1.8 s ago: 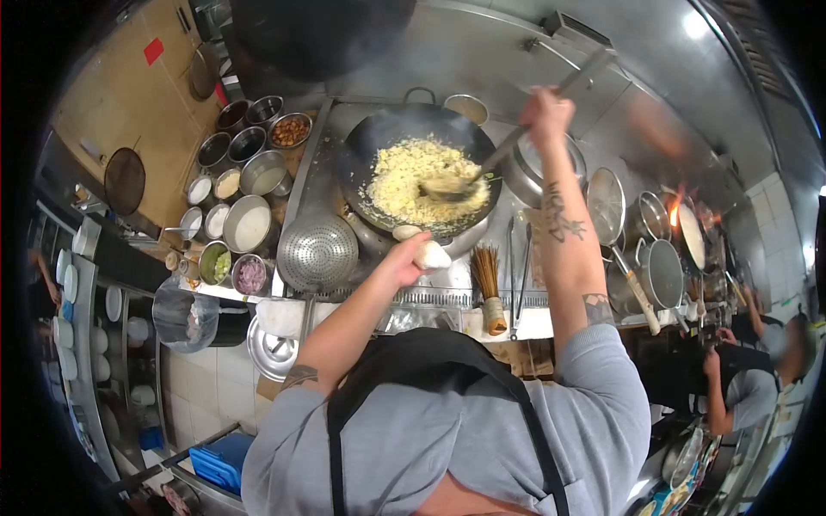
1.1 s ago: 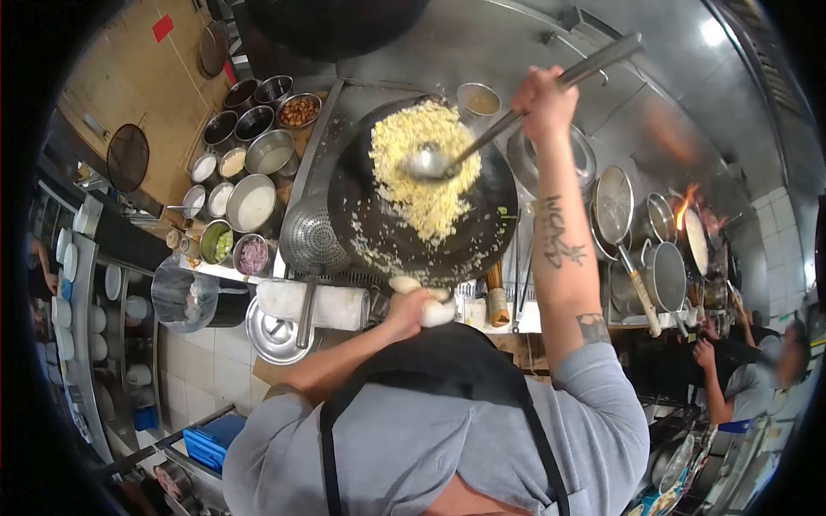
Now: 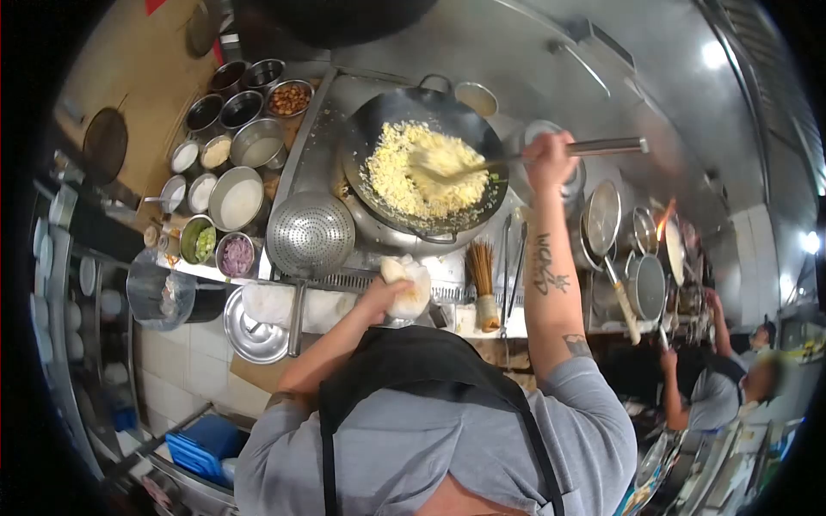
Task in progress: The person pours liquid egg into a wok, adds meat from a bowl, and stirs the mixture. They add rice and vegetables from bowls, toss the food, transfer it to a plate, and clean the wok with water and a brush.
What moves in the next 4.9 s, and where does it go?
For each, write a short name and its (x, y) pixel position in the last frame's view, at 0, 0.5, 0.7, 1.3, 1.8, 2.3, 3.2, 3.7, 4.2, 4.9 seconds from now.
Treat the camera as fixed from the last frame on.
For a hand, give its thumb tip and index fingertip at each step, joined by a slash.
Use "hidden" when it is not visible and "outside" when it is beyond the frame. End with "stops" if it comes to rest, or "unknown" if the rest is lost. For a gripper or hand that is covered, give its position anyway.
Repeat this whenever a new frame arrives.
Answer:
long steel ladle with green band: (490, 164) (464, 200) stops
white stained cloth: (408, 288) (387, 305) (392, 303) (385, 298) (412, 305) (398, 310) stops
steel vegetable bowl: hidden outside outside outside (612, 497) (613, 269) (441, 157) (594, 242) (603, 496) hidden
small seasoning bottle: (167, 244) hidden hidden hidden hidden hidden (158, 249) (100, 190) (399, 188) (280, 223)
left hand: (412, 283)/(412, 276) (406, 322)/(400, 302) (420, 331)/(411, 299) (415, 323)/(410, 296) (434, 336)/(434, 315) (325, 314)/(313, 298) (153, 240)/(146, 243) (124, 184)/(104, 182) (386, 196)/(397, 171) (292, 214)/(274, 196)
right hand: (553, 134)/(553, 144) (481, 346)/(477, 345) (531, 386)/(526, 383) outside (591, 510)/(595, 506) (605, 299)/(601, 307) (484, 178)/(483, 178) (599, 268)/(597, 270) (588, 508)/(586, 508) outside

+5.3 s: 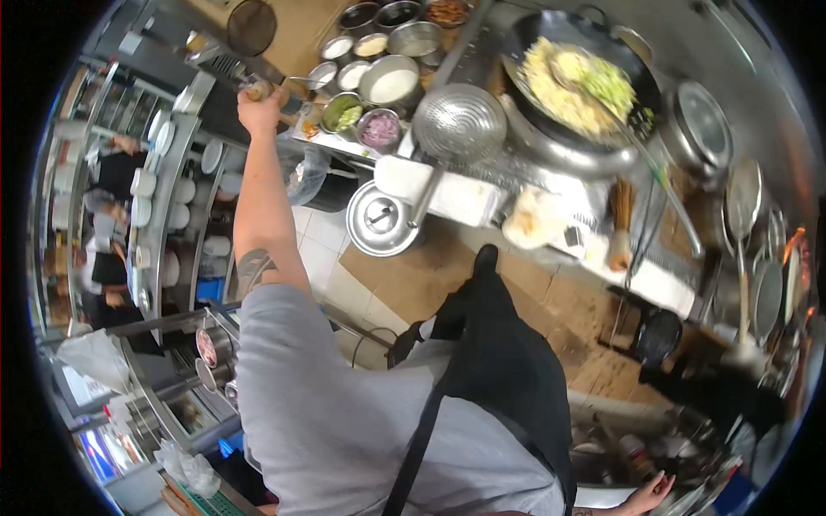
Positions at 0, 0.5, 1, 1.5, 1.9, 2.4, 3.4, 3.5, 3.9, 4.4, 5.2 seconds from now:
black wok: (580, 80) (580, 80) (580, 80) (580, 80) (580, 80) (580, 80) (580, 80) (580, 80) (583, 82) (583, 97) (594, 67)
long steel ladle with green band: (627, 132) (627, 132) (627, 132) (607, 117) (633, 121) (626, 96) (631, 96) (605, 98) (643, 139) (630, 130) (622, 128)
white stained cloth: (536, 217) (536, 217) (536, 217) (548, 217) (553, 225) (549, 203) (561, 208) (565, 194) (573, 154) (562, 195) (497, 200)
small seasoning bottle: (257, 89) (276, 98) (310, 114) stops
left hand: (279, 90)/(256, 91) (288, 102)/(273, 103) (294, 101)/(283, 99) (532, 220)/(529, 197) (544, 229)/(545, 204) (534, 174)/(555, 181) (556, 193)/(570, 194) (564, 178)/(574, 181) (581, 137)/(585, 142) (569, 174)/(571, 174) (494, 199)/(503, 196)
right hand: (663, 472)/(673, 476) (727, 371)/(732, 369) (694, 168)/(701, 161) (632, 157)/(632, 164) (633, 177)/(629, 173) (632, 124)/(633, 126) (637, 122)/(635, 115) (630, 135)/(624, 124) (674, 216)/(676, 192) (654, 194)/(658, 177) (632, 166)/(631, 152)

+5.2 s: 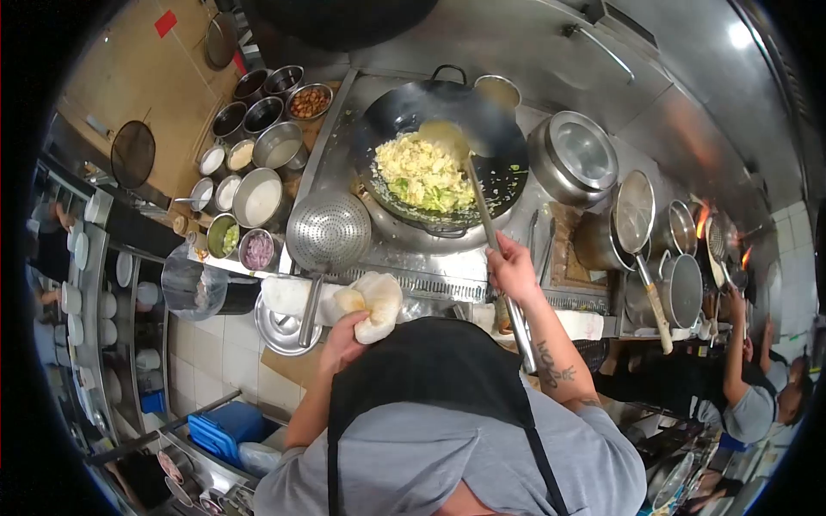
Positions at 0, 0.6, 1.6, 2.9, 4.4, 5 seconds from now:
black wok: (440, 156) (438, 153) (453, 195) (427, 169) (412, 178) (411, 181)
long steel ladle with green band: (481, 206) (490, 162) (532, 249) (499, 152) (505, 173) (492, 182)
white stained cloth: (372, 306) (438, 243) (443, 295) (453, 258) (452, 259) (450, 251)
left hand: (364, 313)/(376, 304) (436, 220)/(443, 224) (439, 278)/(442, 274) (444, 234)/(448, 233) (446, 238)/(450, 236) (444, 244)/(449, 246)
right hand: (491, 253)/(490, 234) (494, 198)/(496, 178) (576, 284)/(562, 261) (523, 49)/(526, 59) (565, 78)/(570, 93) (565, 85)/(569, 104)

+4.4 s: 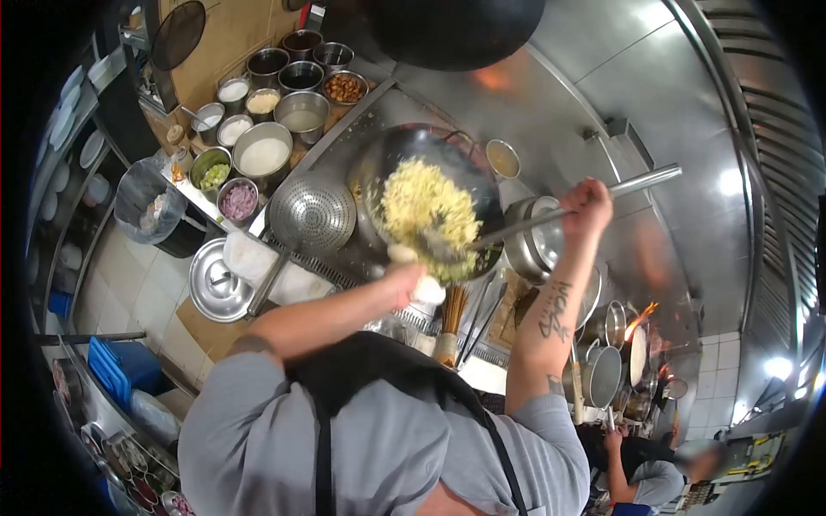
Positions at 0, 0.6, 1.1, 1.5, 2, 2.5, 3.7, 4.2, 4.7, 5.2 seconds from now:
black wok: (432, 203) (437, 206) (472, 200) (477, 195) (462, 194) (453, 219) (445, 192) (443, 194) (443, 224) (453, 237)
long steel ladle with green band: (510, 231) (500, 233) (543, 195) (521, 222) (521, 204) (514, 198) (504, 219) (510, 215) (505, 209) (530, 202)
white stained cloth: (425, 285) (429, 277) (420, 265) (380, 290) (418, 264) (400, 304) (335, 290) (420, 267) (403, 313) (395, 330)
left hand: (428, 265)/(430, 265) (427, 269)/(430, 273) (424, 252)/(428, 254) (372, 284)/(385, 283) (426, 247)/(428, 254) (409, 289)/(411, 288) (334, 281)/(347, 277) (426, 249)/(428, 252) (411, 295)/(418, 298) (404, 311)/(408, 307)
right hand: (587, 180)/(586, 192) (587, 186)/(584, 200) (606, 193)/(601, 207) (570, 214)/(569, 225) (563, 177)/(559, 185) (567, 170)/(565, 180) (581, 215)/(580, 224) (577, 193)/(573, 198) (569, 189)/(568, 201) (603, 178)/(598, 184)

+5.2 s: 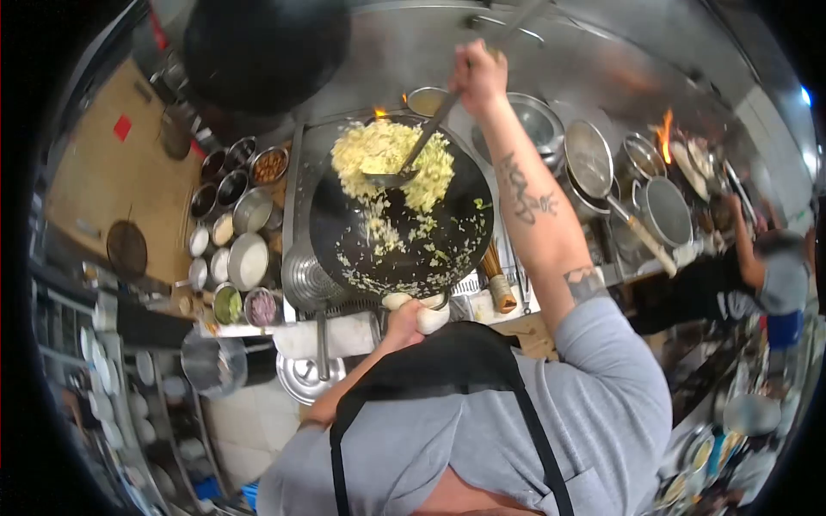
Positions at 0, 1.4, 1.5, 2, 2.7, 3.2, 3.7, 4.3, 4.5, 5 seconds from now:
black wok: (401, 208) (397, 186) (396, 194) (390, 214) (403, 176) (449, 190) (398, 162) (370, 172) (374, 172) (398, 180)
long steel ladle with green band: (431, 126) (432, 164) (423, 150) (418, 141) (428, 100) (457, 232) (443, 188) (402, 183) (450, 209) (449, 194)
white stained cloth: (429, 313) (426, 257) (423, 272) (432, 314) (410, 249) (371, 286) (399, 246) (402, 248) (405, 245) (421, 260)
left hand: (423, 293)/(426, 286) (419, 248)/(425, 246) (423, 262)/(428, 259) (434, 286)/(431, 282) (403, 235)/(407, 235) (355, 267)/(368, 273) (391, 228)/(402, 228) (397, 230)/(402, 231) (401, 228)/(408, 228) (412, 248)/(419, 246)
right hand: (462, 49)/(463, 58) (437, 81)/(441, 88) (430, 90)/(437, 101) (428, 73)/(434, 81) (432, 28)/(433, 45) (484, 245)/(473, 240) (466, 238)/(462, 219) (435, 199)/(437, 195) (487, 228)/(485, 217) (496, 222)/(491, 210)

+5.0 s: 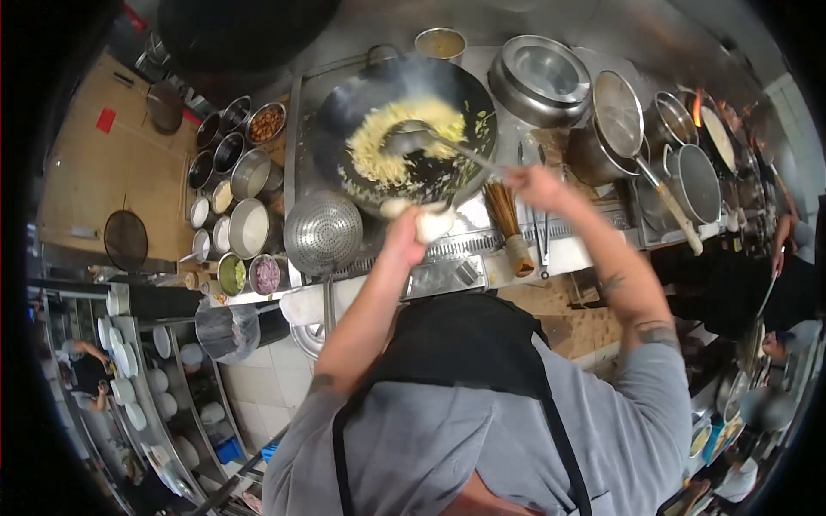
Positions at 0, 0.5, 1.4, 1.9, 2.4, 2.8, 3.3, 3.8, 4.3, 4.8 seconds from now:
black wok: (404, 138) (395, 134) (400, 145) (387, 158) (400, 165) (431, 176) (431, 179) (434, 217) (505, 315) (533, 323)
long steel ladle with green band: (465, 152) (457, 145) (480, 205) (465, 224) (519, 287) (618, 462) (624, 508) (637, 491) (623, 391) (616, 418)
white stained cloth: (432, 223) (424, 223) (378, 254) (414, 270) (395, 253) (388, 235) (390, 233) (418, 266) (459, 374) (472, 385)
left hand: (422, 211)/(431, 207) (419, 213)/(429, 209) (390, 257)/(368, 235) (408, 254)/(414, 247) (391, 238)/(406, 232) (379, 220)/(393, 221) (379, 217)/(394, 221) (387, 263)/(402, 262) (461, 348)/(474, 348) (483, 360)/(495, 347)
right hand: (517, 186)/(512, 171) (505, 171)/(501, 157) (501, 225)/(501, 216) (490, 248)/(503, 257) (535, 331)/(530, 324) (600, 473)/(600, 473) (605, 509)/(610, 510) (606, 494)/(615, 490) (595, 441)/(609, 406) (592, 449)/(599, 428)

